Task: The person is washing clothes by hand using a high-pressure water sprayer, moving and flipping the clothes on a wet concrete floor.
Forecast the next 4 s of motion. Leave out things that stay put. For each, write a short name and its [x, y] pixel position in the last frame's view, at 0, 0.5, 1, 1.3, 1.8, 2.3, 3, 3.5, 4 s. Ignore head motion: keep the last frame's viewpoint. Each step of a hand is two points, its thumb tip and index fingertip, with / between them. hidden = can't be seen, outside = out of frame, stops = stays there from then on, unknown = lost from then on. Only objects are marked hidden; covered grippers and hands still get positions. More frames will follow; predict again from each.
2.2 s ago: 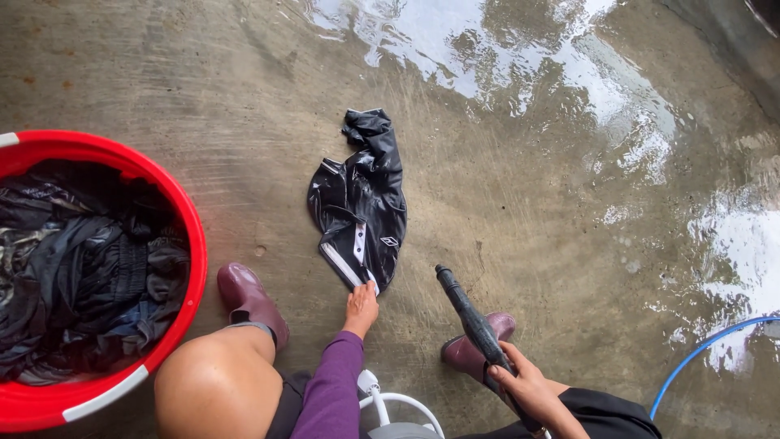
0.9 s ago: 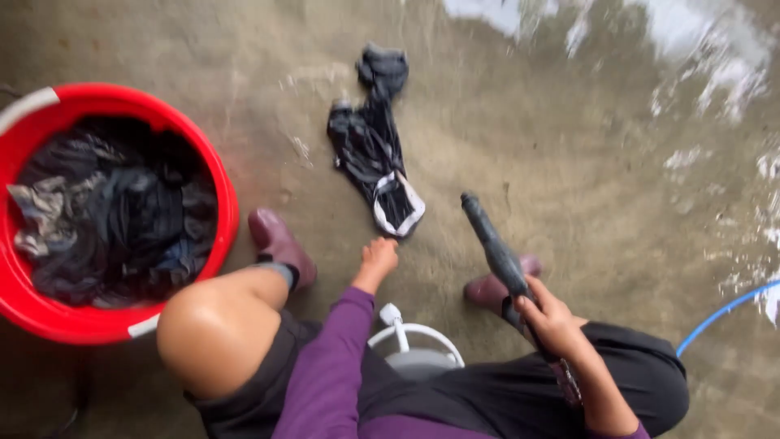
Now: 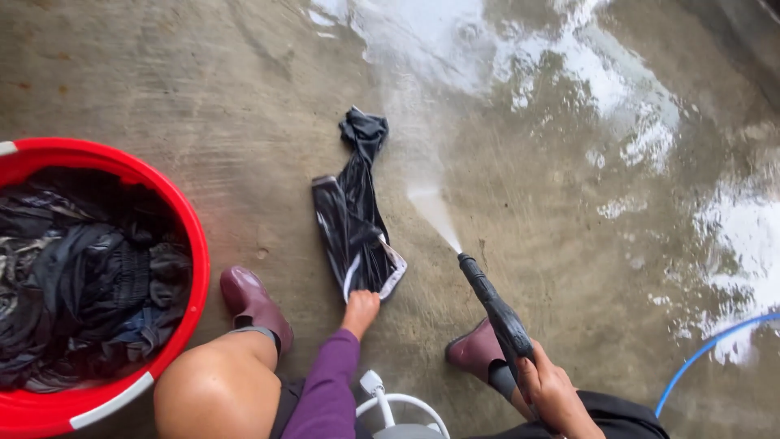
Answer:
black pressure washer spray gun: [508, 327] [471, 362] [466, 354] [447, 364] [444, 372] [445, 374] [439, 376] [448, 363] [447, 369]
left hand: [373, 296]/[373, 302] [383, 329]/[389, 315] [385, 332]/[386, 312] [379, 340]/[384, 323] [382, 352]/[382, 329] [382, 350]/[381, 333] stops
right hand: [520, 359]/[514, 350] [487, 392]/[483, 384] [482, 383]/[481, 374] [466, 393]/[463, 381] [462, 406]/[462, 395] [461, 402]/[460, 397] [453, 403]/[451, 396] [465, 397]/[459, 384] [465, 398]/[458, 392]

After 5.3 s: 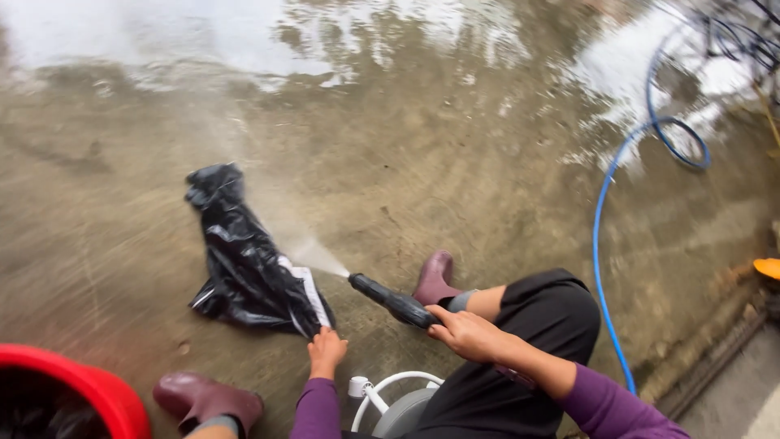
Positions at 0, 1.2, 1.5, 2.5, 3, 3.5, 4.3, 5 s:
black pressure washer spray gun: [407, 309] [384, 355] [386, 350] [401, 335] [414, 323] [416, 331] [400, 354] [402, 354]
left hand: [346, 339]/[333, 334] [354, 352]/[335, 339] [352, 353]/[335, 337] [349, 357]/[335, 342] [351, 357]/[339, 344] [348, 356]/[337, 342] stops
right hand: [430, 330]/[424, 315] [406, 366]/[407, 363] [407, 361]/[416, 361] [427, 349]/[428, 350] [442, 341]/[433, 334] [445, 348]/[435, 336] [431, 366]/[422, 354] [432, 365]/[426, 351]

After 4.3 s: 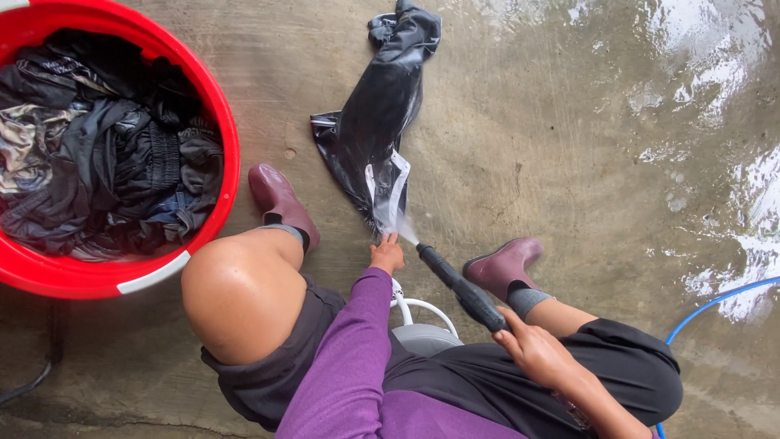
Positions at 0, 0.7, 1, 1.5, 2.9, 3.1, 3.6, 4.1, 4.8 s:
black polo shirt with white collar: [374, 119] [375, 122] [373, 123] [374, 121] [354, 119] stops
black pressure washer spray gun: [475, 301] [477, 301] [464, 301] [476, 297] [725, 251] [591, 244] [517, 272] [526, 281] [526, 281]
left hand: [399, 261]/[397, 246] [395, 263]/[397, 250] [395, 265]/[397, 243] [391, 261]/[399, 250] [532, 434]/[580, 434] [495, 397]/[505, 398] [511, 378]/[543, 385] [577, 348]/[569, 353] [514, 337]/[511, 334]
right hand: [499, 333]/[492, 316] [499, 332]/[495, 316] [488, 332]/[480, 316] [495, 327]/[491, 313] [649, 272]/[652, 269] [555, 270]/[571, 252] [512, 300]/[525, 286] [529, 395]/[522, 404] [523, 380]/[540, 358]

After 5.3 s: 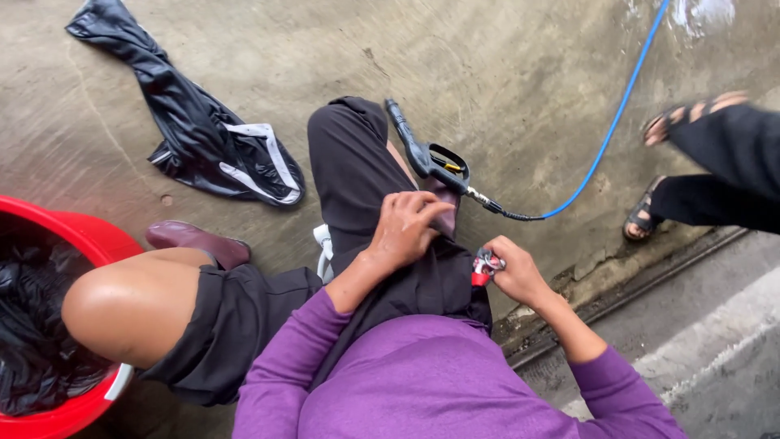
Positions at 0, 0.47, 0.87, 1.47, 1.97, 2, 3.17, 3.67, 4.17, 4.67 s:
black polo shirt with white collar: [193, 122] [193, 122] [193, 122] [193, 122] [193, 122] [193, 122] [191, 126] [209, 136] [205, 125] [206, 124]
black pressure washer spray gun: [424, 157] [424, 157] [424, 157] [424, 157] [406, 111] [406, 116] [340, 125] [297, 214] [286, 212] [273, 212]
keys with red strap: [486, 265] [539, 273] hidden hidden hidden hidden hidden hidden hidden hidden
left hand: [437, 233]/[448, 208] [446, 283]/[459, 288] [406, 260]/[418, 247] [329, 238]/[326, 214] [328, 191]/[305, 178] [327, 192]/[302, 177] [323, 201]/[308, 198] [318, 212]/[306, 194] [317, 216]/[311, 198] [321, 219]/[313, 200]
right hand: [490, 271]/[482, 255] [551, 271]/[545, 249] unknown

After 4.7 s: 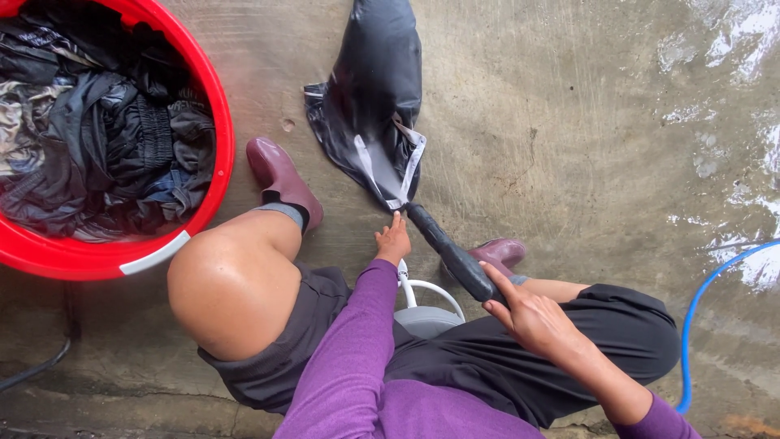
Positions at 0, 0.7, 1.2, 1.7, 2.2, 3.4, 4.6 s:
black polo shirt with white collar: [369, 100] [373, 99] [365, 103] [360, 94] [368, 104] [374, 115] [382, 117]
black pressure washer spray gun: [464, 267] [502, 255] [515, 227] [447, 217] [423, 252] [379, 215] [414, 242]
left hand: [400, 243]/[402, 222] [402, 238]/[403, 220] [401, 220]/[404, 200] [394, 198]/[394, 199] [414, 219]/[411, 207] [358, 184]/[353, 175] [396, 198]/[395, 179]
right hand: [488, 303]/[483, 265] [523, 297]/[524, 260] [541, 285]/[541, 243] [483, 275]/[480, 235] [471, 287]/[470, 251] [462, 267]/[461, 231] [484, 286]/[484, 249]

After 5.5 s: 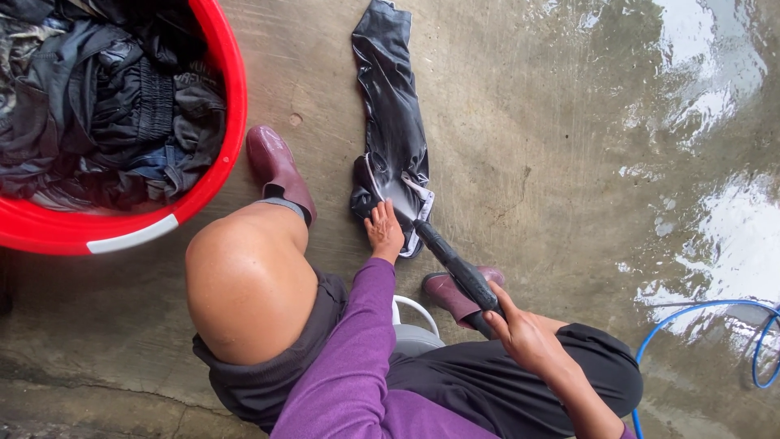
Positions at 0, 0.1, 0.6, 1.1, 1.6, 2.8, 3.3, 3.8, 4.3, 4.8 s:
black pressure washer spray gun: [469, 278] [470, 278] [475, 292] [478, 292] [455, 288] [464, 293] [487, 299] [469, 295] [486, 295] [498, 293]
left hand: [390, 222]/[388, 199] [389, 220]/[386, 200] [382, 205]/[373, 207] [363, 198]/[362, 203] [367, 207]/[363, 208] [361, 210]/[362, 210] [397, 223]/[396, 217] [395, 231]/[395, 222] [389, 220]/[389, 217] [410, 248]/[413, 222]
right hand: [489, 313]/[487, 282] [491, 316]/[492, 281] [493, 327]/[490, 290] [494, 328]/[492, 291] [475, 327]/[475, 288] [484, 327]/[482, 291] [509, 339]/[507, 302] [488, 330]/[485, 291] [502, 330]/[503, 296] [515, 327]/[516, 297]

